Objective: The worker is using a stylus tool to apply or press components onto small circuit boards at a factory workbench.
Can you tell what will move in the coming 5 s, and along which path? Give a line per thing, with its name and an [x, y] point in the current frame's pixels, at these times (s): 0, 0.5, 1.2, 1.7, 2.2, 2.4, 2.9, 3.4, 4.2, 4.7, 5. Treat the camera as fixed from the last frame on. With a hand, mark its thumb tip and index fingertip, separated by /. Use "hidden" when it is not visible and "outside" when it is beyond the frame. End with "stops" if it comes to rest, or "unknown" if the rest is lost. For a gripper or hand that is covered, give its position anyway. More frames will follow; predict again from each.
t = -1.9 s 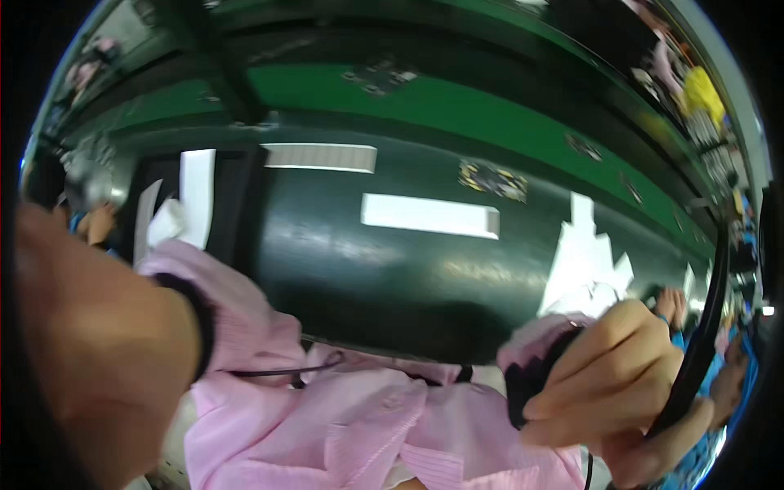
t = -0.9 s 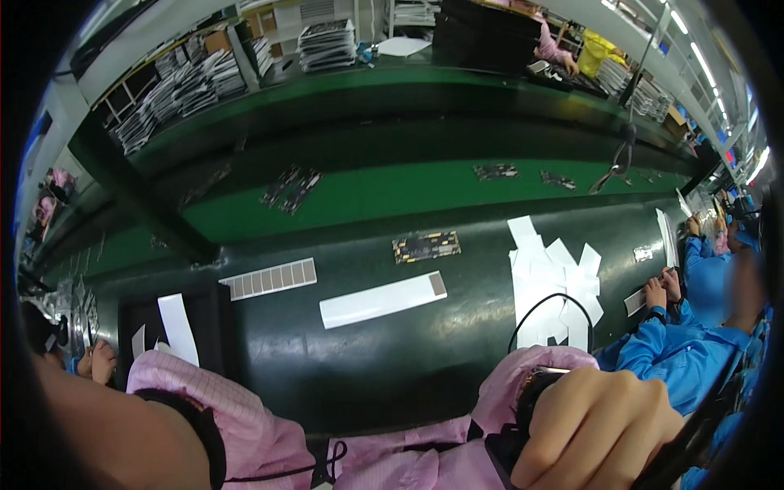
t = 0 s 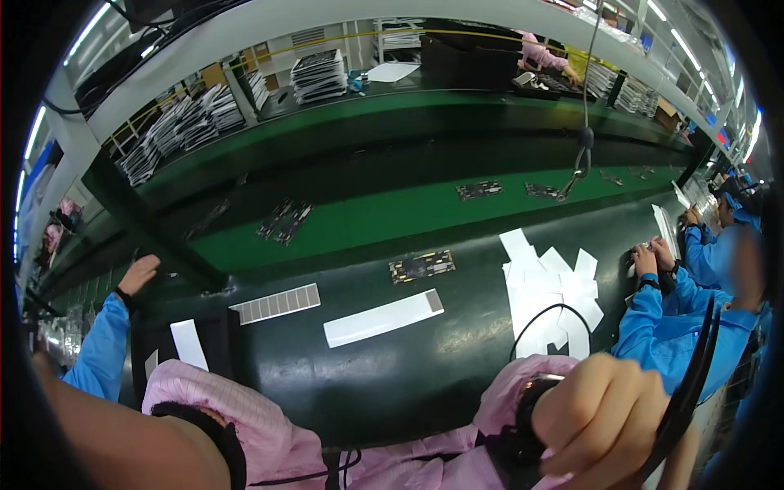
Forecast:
black tweezers: [688, 386] hidden hidden hidden [652, 312] [612, 349] [554, 349] [502, 290] [482, 269] [469, 282] [467, 284]
left hand: [114, 446]/[107, 417] [144, 452]/[132, 419] [181, 487]/[160, 455] [172, 481]/[149, 450] [168, 485]/[141, 453] [169, 486]/[138, 452] outside/[137, 461] outside/[139, 468] [346, 484]/[324, 481] [445, 340]/[443, 309] [445, 341]/[442, 308]

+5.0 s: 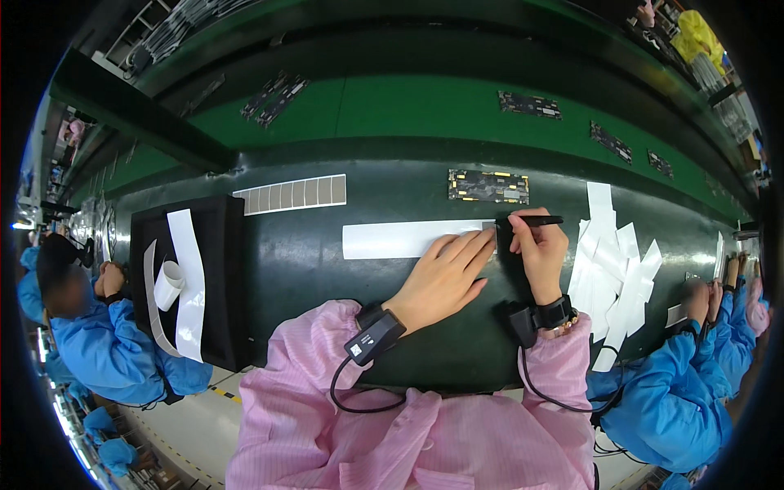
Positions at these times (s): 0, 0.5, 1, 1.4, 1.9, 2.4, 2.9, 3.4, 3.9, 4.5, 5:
black tweezers: [529, 222] [532, 219] [539, 219] [531, 218] [534, 220] [538, 217] [522, 179] [511, 180] [511, 180] [511, 180] [525, 181]
left hand: [482, 283]/[491, 242] [483, 283]/[493, 242] [484, 282]/[494, 241] [483, 282]/[493, 241] [483, 282]/[493, 242] [483, 280]/[493, 240] [459, 233]/[458, 198] [456, 237]/[455, 203] [458, 237]/[457, 204] [458, 237]/[456, 203] [460, 235]/[466, 208]
right hand: [512, 219]/[513, 218] [514, 218]/[515, 218] [520, 213]/[522, 214] [515, 214]/[517, 214] [514, 216]/[516, 218] [520, 211]/[520, 212] [505, 173]/[504, 175] [495, 174]/[493, 181] unknown

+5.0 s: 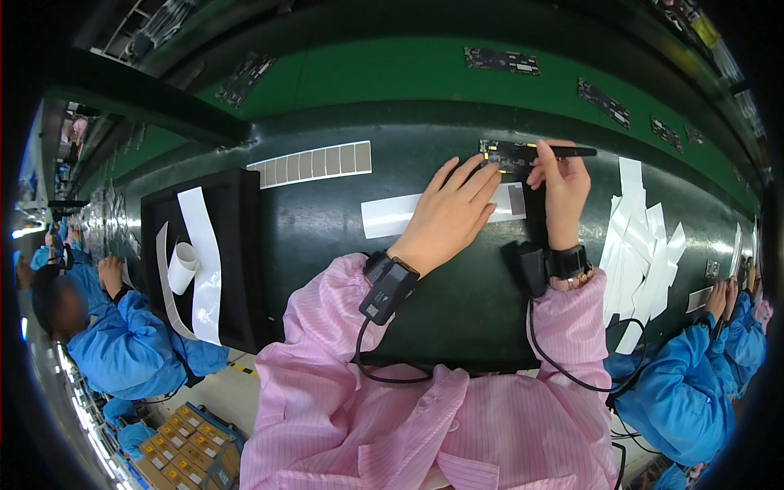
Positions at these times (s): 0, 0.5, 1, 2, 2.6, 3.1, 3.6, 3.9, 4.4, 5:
black tweezers: [556, 152] [554, 190] [551, 190] [551, 188] [542, 144] [534, 140] [533, 139] [549, 138] [580, 144] [567, 142]
small black circuit board: [519, 158] [519, 158] [519, 158] [519, 158] [519, 158] [519, 158] [519, 158] [512, 157] [457, 70] [328, 52]
small black circuit board: [502, 61] [502, 61] [502, 61] [502, 61] [502, 61] [502, 61] [502, 61] [502, 61] [462, 56] [437, 54]
left hand: [489, 206]/[495, 178] [503, 246]/[513, 207] [502, 245]/[513, 206] [502, 246]/[514, 205] [493, 211]/[500, 173] [491, 206]/[491, 165] [492, 203]/[493, 164] [493, 184]/[495, 149] [432, 96]/[428, 62] [421, 64]/[412, 37]
right hand: [538, 146]/[536, 147] [534, 186]/[537, 185] [530, 186]/[534, 184] [532, 183]/[535, 183] [536, 136]/[535, 137] [519, 134]/[520, 137] [514, 135]/[518, 137] [547, 127]/[546, 130] [576, 129]/[569, 131] [570, 128]/[561, 133]

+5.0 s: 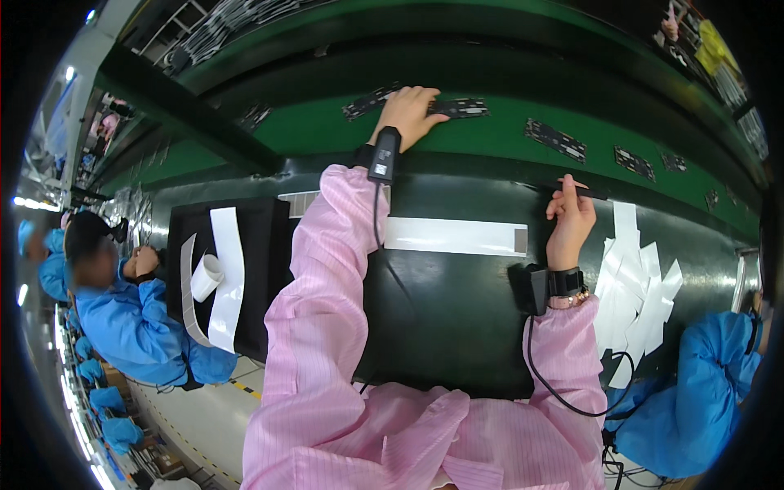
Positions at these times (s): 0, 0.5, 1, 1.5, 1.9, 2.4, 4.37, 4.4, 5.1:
black tweezers: [567, 190] [563, 211] [558, 234] [559, 233] [564, 230] [565, 212] [545, 219] [549, 221] [563, 243]
white sticker backing strip: [453, 236] [453, 236] [453, 236] [453, 236] [456, 244] [433, 245] stops
small black circuit board: [456, 109] [522, 194] [522, 212] stops
left hand: [442, 116]/[436, 91] [508, 206]/[505, 173] [509, 284]/[520, 250] [511, 283]/[523, 249] [516, 280]/[527, 244] [496, 256]/[500, 215] [496, 260]/[501, 221] [496, 259]/[501, 221] [501, 289]/[522, 259]
right hand: [570, 177]/[562, 182] [564, 216]/[562, 215] [543, 228]/[546, 227] [545, 229]/[548, 228] [545, 224]/[549, 224] [550, 204]/[550, 206] [529, 214]/[532, 213] [531, 214]/[534, 213] [546, 237]/[549, 238]

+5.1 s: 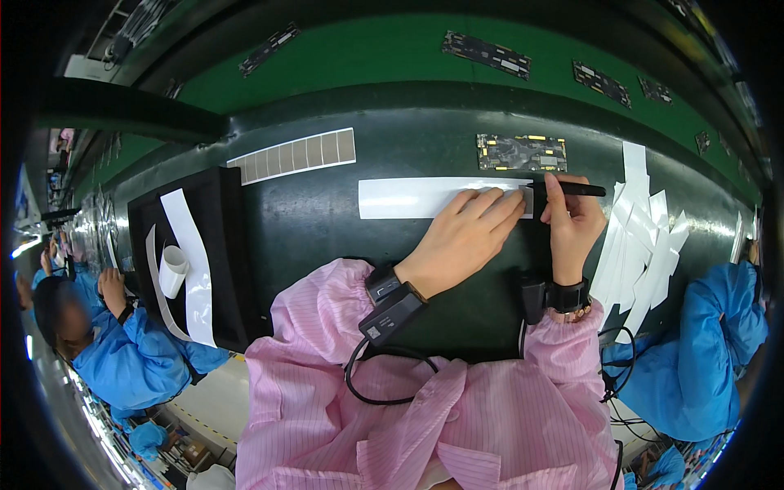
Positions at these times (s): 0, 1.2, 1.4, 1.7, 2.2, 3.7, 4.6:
black tweezers: [567, 187] [544, 135] [545, 136] [541, 136] [580, 148] [556, 190] [542, 189]
small black circuit board: [522, 153] [522, 153] [522, 153] [522, 153] [535, 149] [280, 42] [280, 42]
small black circuit board: [486, 54] [486, 54] [486, 54] [486, 54] [486, 54] [542, 165] [539, 163]
left hand: [496, 239]/[519, 205] [490, 202]/[494, 166] [489, 197]/[493, 164] [488, 196]/[492, 163] [501, 172]/[506, 133] [519, 172]/[515, 129] [490, 241]/[500, 205]
right hand: [547, 179]/[551, 180] [522, 126]/[524, 131] [522, 128]/[524, 133] [519, 127]/[522, 131] [565, 133]/[564, 133] [543, 183]/[545, 181] [523, 183]/[527, 182]

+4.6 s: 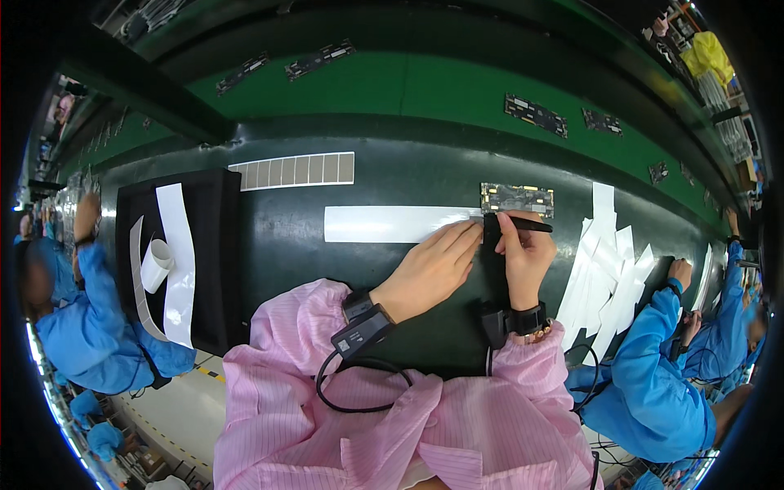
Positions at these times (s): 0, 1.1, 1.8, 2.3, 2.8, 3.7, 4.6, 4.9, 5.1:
black tweezers: [517, 223] [523, 224] [540, 212] [538, 211] [538, 211] [516, 215] [538, 188] [539, 179] [538, 178]
right hand: [500, 217]/[504, 216] [504, 216]/[505, 215] [523, 203]/[523, 204] [519, 204]/[519, 204] [519, 203]/[520, 203] [495, 212]/[498, 210] [523, 179]/[520, 182] [526, 169]/[521, 176] [522, 170]/[520, 176]

